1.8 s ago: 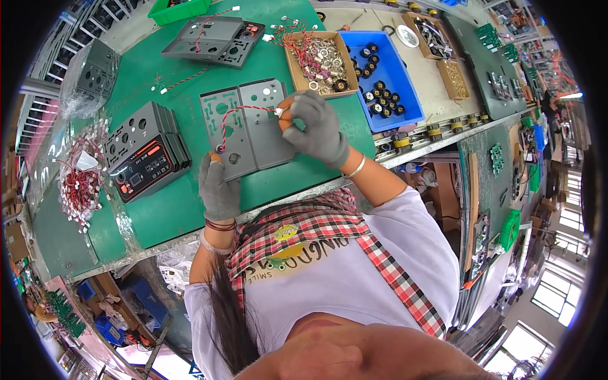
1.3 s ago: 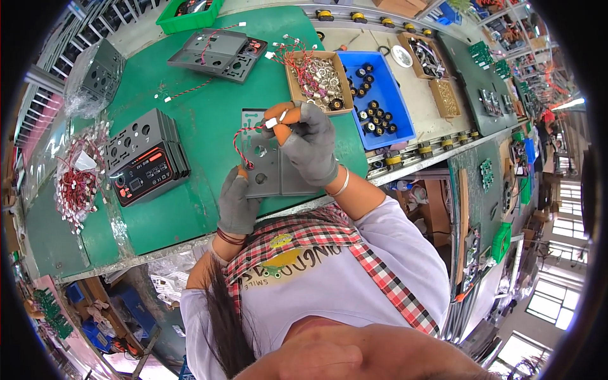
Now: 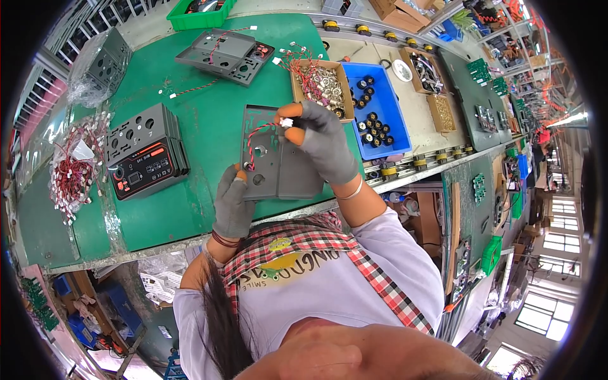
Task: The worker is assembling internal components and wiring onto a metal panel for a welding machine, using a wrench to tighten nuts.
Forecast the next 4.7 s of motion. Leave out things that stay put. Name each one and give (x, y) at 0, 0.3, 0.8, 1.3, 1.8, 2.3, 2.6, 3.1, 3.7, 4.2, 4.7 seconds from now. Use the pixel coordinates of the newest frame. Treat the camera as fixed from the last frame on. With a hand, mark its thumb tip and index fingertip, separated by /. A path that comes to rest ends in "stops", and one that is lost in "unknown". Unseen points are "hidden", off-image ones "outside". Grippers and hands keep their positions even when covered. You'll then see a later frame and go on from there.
gray metal control panel: (279, 157) (283, 156) (280, 151) (280, 148) (279, 149) (278, 151) (274, 149) (275, 148) (247, 141) (236, 147) (262, 154)
silver open-end wrench: hidden hidden hidden (325, 171) (325, 171) (325, 171) (325, 171) (325, 171) (325, 171) (327, 143) (293, 147)
socket with red-black twisted wire: (253, 133) (261, 130) (279, 147) (269, 137) (267, 135) (266, 132) (265, 136) (270, 137) (238, 131) (229, 136) (256, 143)
small silver nut: (284, 123) (288, 126) (273, 149) (250, 167) (249, 164) (245, 166) (239, 164) (240, 164) (207, 162) (203, 165) (228, 166)
left hand: (252, 188)/(249, 175) (254, 186)/(252, 172) (246, 188)/(246, 173) (242, 178)/(251, 161) (252, 186)/(251, 174) (251, 189)/(248, 179) (250, 187)/(247, 175) (246, 186)/(245, 175) (218, 188)/(213, 171) (210, 188)/(204, 174) (226, 189)/(226, 178)
right hand: (287, 136)/(283, 118) (293, 138)/(285, 114) (278, 157)/(269, 138) (255, 173)/(252, 157) (255, 172)/(251, 154) (250, 173)/(248, 155) (258, 181)/(255, 157) (258, 183)/(255, 168) (311, 144)/(310, 138) (324, 148)/(319, 135) (268, 159)/(269, 148)

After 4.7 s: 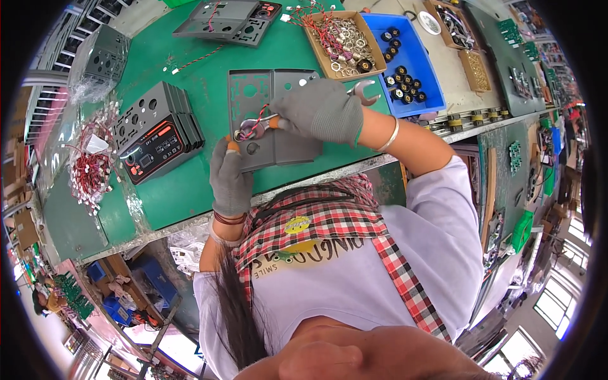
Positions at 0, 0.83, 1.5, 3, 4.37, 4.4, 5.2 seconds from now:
gray metal control panel: (272, 119) (266, 111) (233, 49) (178, 41) stops
gray metal control panel: (150, 133) (150, 133) (150, 133) (149, 116) (267, 127) (267, 127) (284, 127)
silver open-end wrench: (309, 107) (292, 132) (312, 107) (323, 124) stops
socket with red-black twisted wire: (263, 108) (256, 97) (214, 33) (183, 22) hidden hidden hidden
socket with red-black twisted wire: hidden hidden hidden hidden (337, 104) (337, 107) (290, 138)
small silver nut: (241, 135) (239, 133) (202, 71) hidden hidden hidden hidden
left hand: (242, 159)/(240, 148) (240, 152)/(238, 145) (220, 84)/(207, 75) (184, 125)/(159, 121) (286, 170)/(283, 157) (286, 170)/(283, 156) (289, 180)/(284, 163)
right hand: (282, 123)/(283, 111) (270, 138)/(279, 133) (294, 106)/(293, 107) (341, 65)/(346, 59) (382, 107)/(381, 92) (384, 110)/(381, 94) (335, 124)/(323, 100)

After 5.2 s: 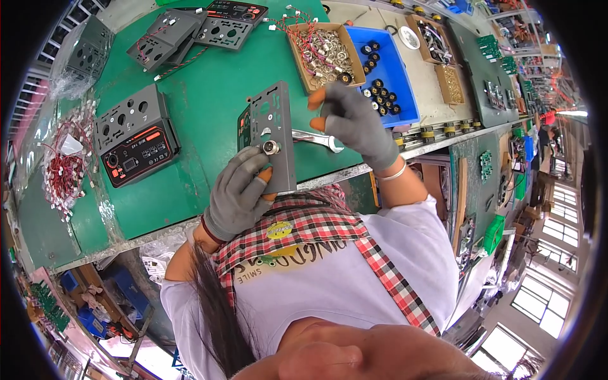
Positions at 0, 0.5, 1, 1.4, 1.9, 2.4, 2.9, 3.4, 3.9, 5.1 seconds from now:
gray metal control panel: (267, 136) (273, 139) (259, 144) (221, 145) (240, 153) (246, 142) (243, 135) stops
socket with red-black twisted wire: (272, 147) (277, 153) (264, 157) (238, 175) (251, 171) (253, 142) (243, 126) (242, 125) (244, 125) (247, 125)
small silver nut: hidden hidden hidden hidden hidden hidden hidden (332, 59) (297, 82) (272, 87)
left hand: (269, 189)/(266, 172) (272, 197)/(271, 173) (254, 197)/(247, 175) (223, 192)/(199, 160) (206, 183)/(199, 166) (219, 171)/(214, 161) (204, 157)/(212, 142) (204, 158)/(212, 143) (219, 164)/(213, 154) (217, 163)/(215, 156)
right hand: (318, 136)/(308, 111) (294, 161)/(277, 150) (277, 163)/(262, 155) (222, 172)/(220, 163) (276, 103)/(274, 98) (320, 69)/(319, 66) (320, 77)/(320, 69) (331, 65)/(323, 57) (302, 82)/(292, 74) (277, 99)/(265, 86)

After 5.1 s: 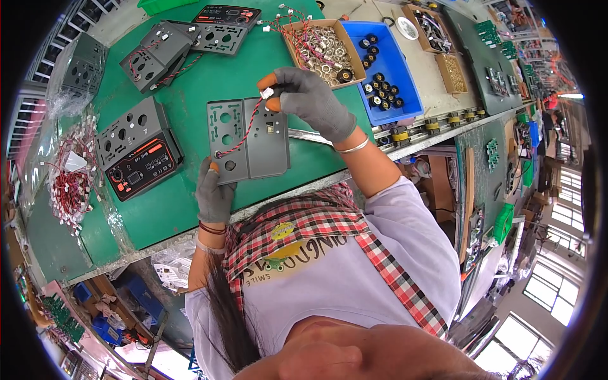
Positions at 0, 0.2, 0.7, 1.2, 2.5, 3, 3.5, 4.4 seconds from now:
gray metal control panel: (248, 140) (247, 140) (250, 135) (252, 134) (249, 135) (250, 136) (232, 141) (262, 142)
silver open-end wrench: (302, 135) (302, 135) (302, 135) (302, 135) (302, 135) (310, 124) (317, 113) (283, 122)
socket with red-black twisted wire: (248, 130) (248, 130) (231, 125) (207, 124) (240, 116) (239, 117) (184, 128) (263, 114)
small silver nut: (269, 91) (252, 110) (221, 152) (222, 153) (221, 152) (220, 152) (201, 162) (232, 153)
left hand: (221, 170)/(218, 163) (225, 173)/(220, 165) (220, 169)/(221, 153) (229, 174)/(226, 166) (234, 170)/(226, 164) (231, 171)/(228, 166) (203, 181)/(206, 155) (235, 179)/(237, 161)
right hand: (275, 104)/(262, 90) (258, 121)/(247, 111) (224, 156)/(224, 146) (225, 161)/(227, 145) (244, 163)/(231, 156) (277, 127)/(277, 115) (310, 113)/(313, 103) (251, 145)/(252, 134)

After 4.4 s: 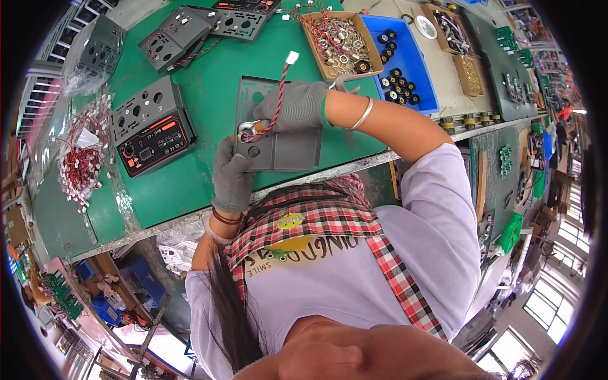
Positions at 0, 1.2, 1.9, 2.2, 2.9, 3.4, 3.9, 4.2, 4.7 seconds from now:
gray metal control panel: (277, 126) (188, 24) (177, 39) stops
gray metal control panel: (150, 126) (150, 126) (147, 126) (139, 121) (267, 143) (268, 140) stops
silver open-end wrench: (299, 106) (315, 126) (316, 119) stops
socket with red-black twisted wire: (280, 98) (172, 13) (165, 34) (165, 34) (165, 34) hidden hidden hidden hidden
socket with red-black twisted wire: hidden hidden hidden hidden (319, 103) (331, 176) (320, 182) (327, 177) (304, 138)
small silver nut: (246, 136) (171, 49) hidden hidden hidden hidden hidden hidden hidden
left hand: (247, 161)/(251, 144) (179, 58)/(173, 51) (179, 101)/(156, 98) (169, 115)/(146, 113) (276, 187)/(284, 170) stops
right hand: (266, 128)/(267, 118) (296, 128)/(292, 112) (332, 52)/(333, 50) (330, 63)/(331, 54) (375, 100)/(364, 91) (385, 166)/(380, 154) (378, 165)/(376, 153) (385, 156)/(370, 148) (327, 135)/(321, 126)

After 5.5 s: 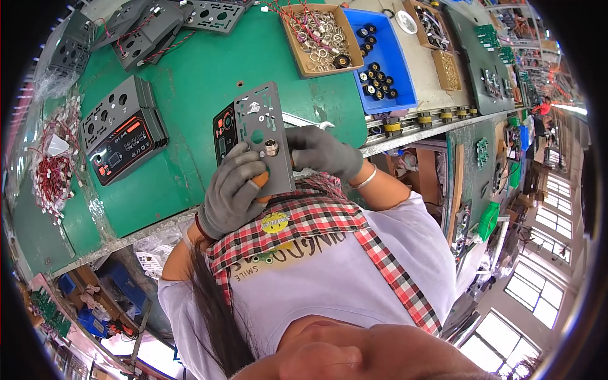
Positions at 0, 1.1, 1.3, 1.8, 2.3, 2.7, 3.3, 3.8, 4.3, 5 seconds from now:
gray metal control panel: (255, 136) (251, 140) (239, 144) (243, 142) (247, 137) (257, 135) (261, 138) (262, 142) (264, 137) (240, 120)
socket with red-black twisted wire: (272, 147) (257, 153) (246, 160) (279, 170) (272, 156) (257, 175) (266, 177) (265, 181) (250, 170) (249, 140)
left hand: (262, 195)/(262, 176) (249, 201)/(238, 172) (235, 207)/(211, 158) (213, 180)/(212, 174) (211, 167)/(212, 156) (211, 163)/(219, 146) (218, 165)/(219, 150) (230, 173)/(230, 165) (235, 177)/(234, 163) (196, 145)/(208, 134)
right hand: (288, 157)/(268, 142) (266, 162)/(251, 153) (252, 167)/(244, 156) (232, 162)/(238, 165) (228, 153)/(234, 167) (231, 157)/(230, 166) (240, 157)/(235, 163) (247, 166)/(249, 169) (251, 160)/(244, 165) (316, 54)/(313, 48)

